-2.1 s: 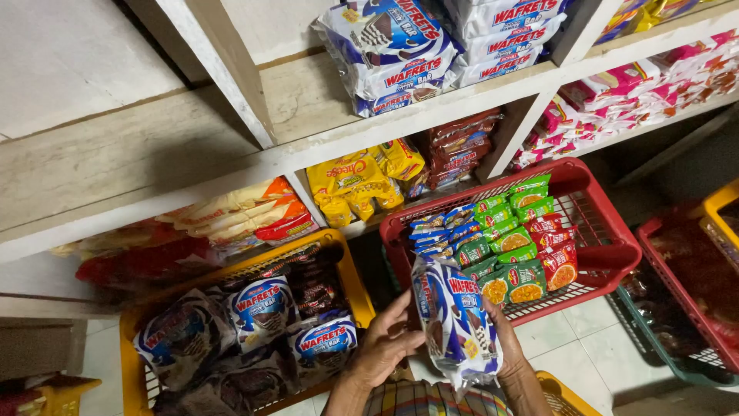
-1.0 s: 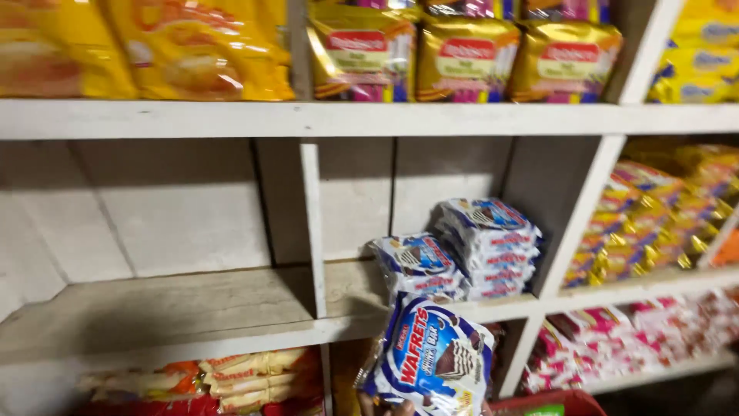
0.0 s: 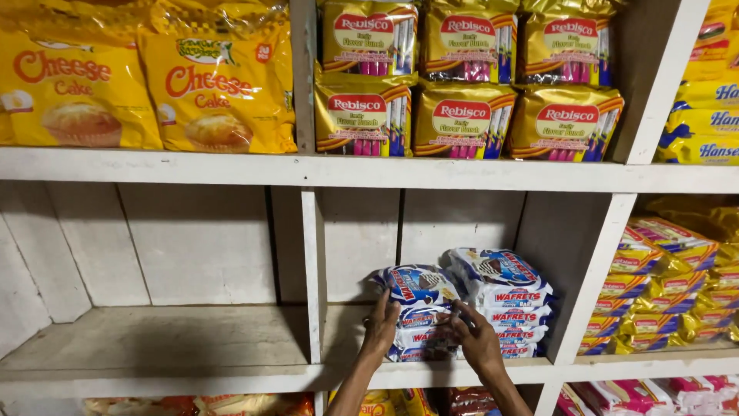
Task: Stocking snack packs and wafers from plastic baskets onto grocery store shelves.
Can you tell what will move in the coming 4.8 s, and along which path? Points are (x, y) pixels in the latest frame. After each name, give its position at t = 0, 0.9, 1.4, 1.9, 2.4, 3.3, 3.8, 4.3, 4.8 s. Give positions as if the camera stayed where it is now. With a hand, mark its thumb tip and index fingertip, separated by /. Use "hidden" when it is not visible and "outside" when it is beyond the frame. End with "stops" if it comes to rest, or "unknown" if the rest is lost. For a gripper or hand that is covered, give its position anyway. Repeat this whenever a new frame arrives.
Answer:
left hand: (398, 299)/(390, 289) (386, 308)/(385, 322) (375, 318)/(383, 328) (380, 321)/(382, 330) (374, 314)/(376, 319) (367, 311)/(375, 317) (374, 314)/(377, 317) (386, 310)/(381, 311) (395, 309)/(387, 307)
right hand: (455, 318)/(456, 301) (467, 342)/(470, 322) (464, 345)/(467, 332) (459, 339)/(467, 330) (463, 326)/(463, 313) (462, 330)/(462, 321) (460, 352)/(460, 317) (447, 353)/(451, 322) (436, 329)/(443, 295)

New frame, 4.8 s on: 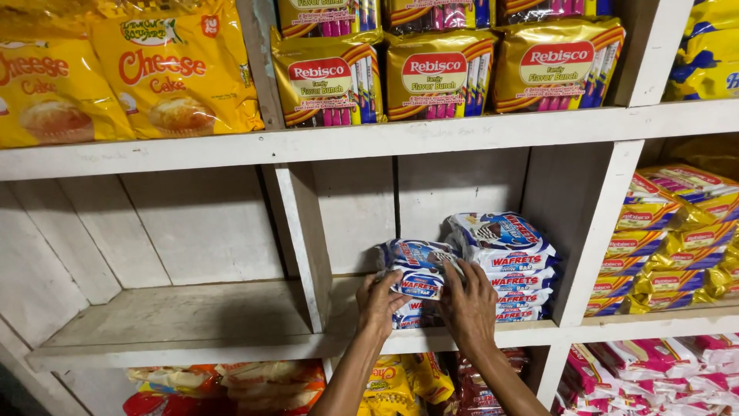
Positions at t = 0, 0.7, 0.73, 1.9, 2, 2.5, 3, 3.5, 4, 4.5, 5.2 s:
blue and white Wafrets wafer pack: (419, 267) (420, 269) (419, 270) (428, 298) (437, 309) (438, 314) (438, 322) (412, 349) (423, 303) (421, 297) (429, 256)
left hand: (398, 276)/(392, 274) (384, 280)/(392, 276) (384, 279)/(393, 276) (405, 328)/(396, 293) (408, 334)/(404, 312) (412, 336)/(410, 316) (400, 325)/(407, 286) (407, 308)/(407, 274) (402, 360)/(386, 331) (399, 323)/(381, 305) (402, 262)/(394, 252)
right hand: (442, 294)/(447, 260) (446, 299)/(448, 267) (447, 300)/(448, 267) (455, 331)/(457, 308) (457, 335)/(462, 310) (463, 337)/(467, 310) (509, 363)/(478, 291) (446, 353)/(449, 324) (452, 330)/(455, 334) (469, 316)/(487, 310) (472, 272)/(478, 260)

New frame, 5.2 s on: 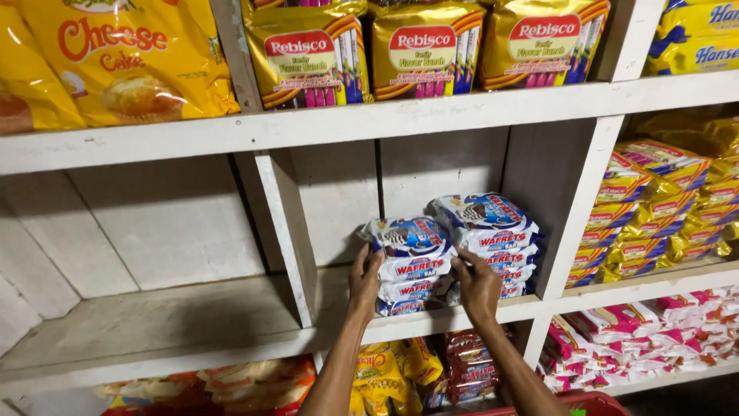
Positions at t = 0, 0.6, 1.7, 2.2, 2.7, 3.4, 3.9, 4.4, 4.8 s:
left hand: (383, 256)/(373, 245) (394, 268)/(374, 248) (388, 279)/(376, 258) (403, 371)/(393, 349) outside outside unknown
right hand: (453, 260)/(459, 248) (455, 276)/(454, 265) (452, 304)/(462, 292) (463, 321)/(460, 303) (442, 321)/(437, 313) unknown

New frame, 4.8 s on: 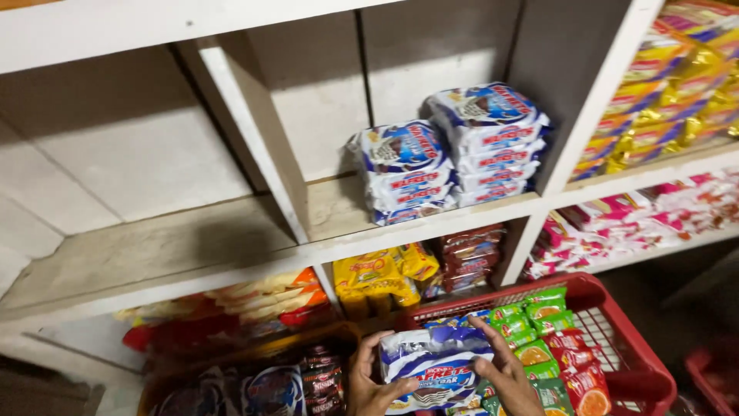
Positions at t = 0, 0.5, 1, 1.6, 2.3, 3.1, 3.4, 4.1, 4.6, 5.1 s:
blue and white Wafrets wafer pack: (433, 370) (468, 361) (447, 371) (451, 384) (459, 384) (456, 381) (458, 384) (452, 378) (476, 379) (477, 383)
left hand: (414, 384)/(392, 334) (457, 389)/(438, 337) (448, 390)/(430, 334) (428, 354)/(429, 351) (437, 370)/(436, 368) (417, 360)/(422, 360) (425, 363)/(430, 365) (447, 374)/(444, 371) (447, 371)/(450, 370) (436, 365)/(442, 364)
right hand: (473, 359)/(470, 320) (474, 370)/(472, 353) (448, 367)/(448, 351) (443, 355)/(444, 342) (452, 366)/(452, 371) (485, 366)/(477, 358) (460, 375)/(456, 365) (461, 369)/(460, 361) (509, 353)/(499, 342) (501, 347)/(491, 349)

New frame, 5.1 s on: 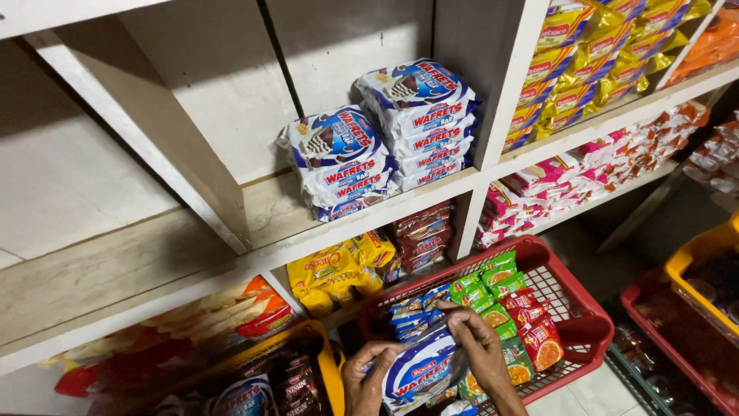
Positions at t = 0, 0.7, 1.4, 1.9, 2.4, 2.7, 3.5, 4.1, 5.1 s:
blue and white Wafrets wafer pack: (424, 370) (426, 366) (420, 374) (428, 372) (443, 359) (445, 360) (453, 349) (454, 353) (440, 361)
left hand: (393, 353)/(399, 351) (377, 337)/(367, 323) (437, 341)/(419, 348) (419, 357)/(401, 364) (405, 350)/(398, 340) (396, 326)/(406, 329) (449, 360)/(433, 325) (459, 358)/(447, 333) (441, 335)/(440, 330)
right hand: (453, 323)/(444, 327) (475, 317)/(464, 332) (443, 340)/(436, 346) (450, 334)/(440, 339) (495, 313)/(480, 326) (499, 317)/(485, 328) (503, 321)/(502, 300) (466, 323)/(463, 322) (448, 331)/(450, 334)

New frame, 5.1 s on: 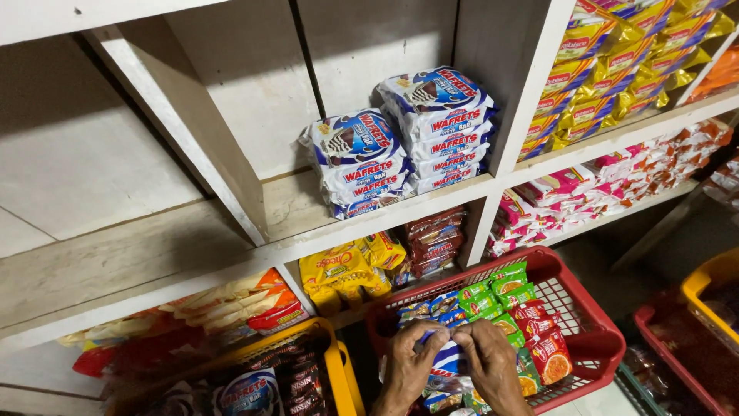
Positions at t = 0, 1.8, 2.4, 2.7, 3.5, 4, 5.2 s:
blue and white Wafrets wafer pack: (445, 365) (437, 351) (422, 347) (418, 348) (445, 348) (442, 358) (432, 366)
left hand: (447, 339)/(447, 335) (427, 351)/(421, 351) (361, 323)/(368, 333) (349, 328)/(360, 338) (456, 348)/(442, 342) (442, 345)/(441, 346) (388, 325)/(404, 339)
right hand: (455, 337)/(456, 339) (450, 340)/(440, 332) (488, 338)/(480, 321) (488, 329)/(481, 331) (456, 331)/(454, 335) (454, 345)/(460, 348) (470, 345)/(469, 341)

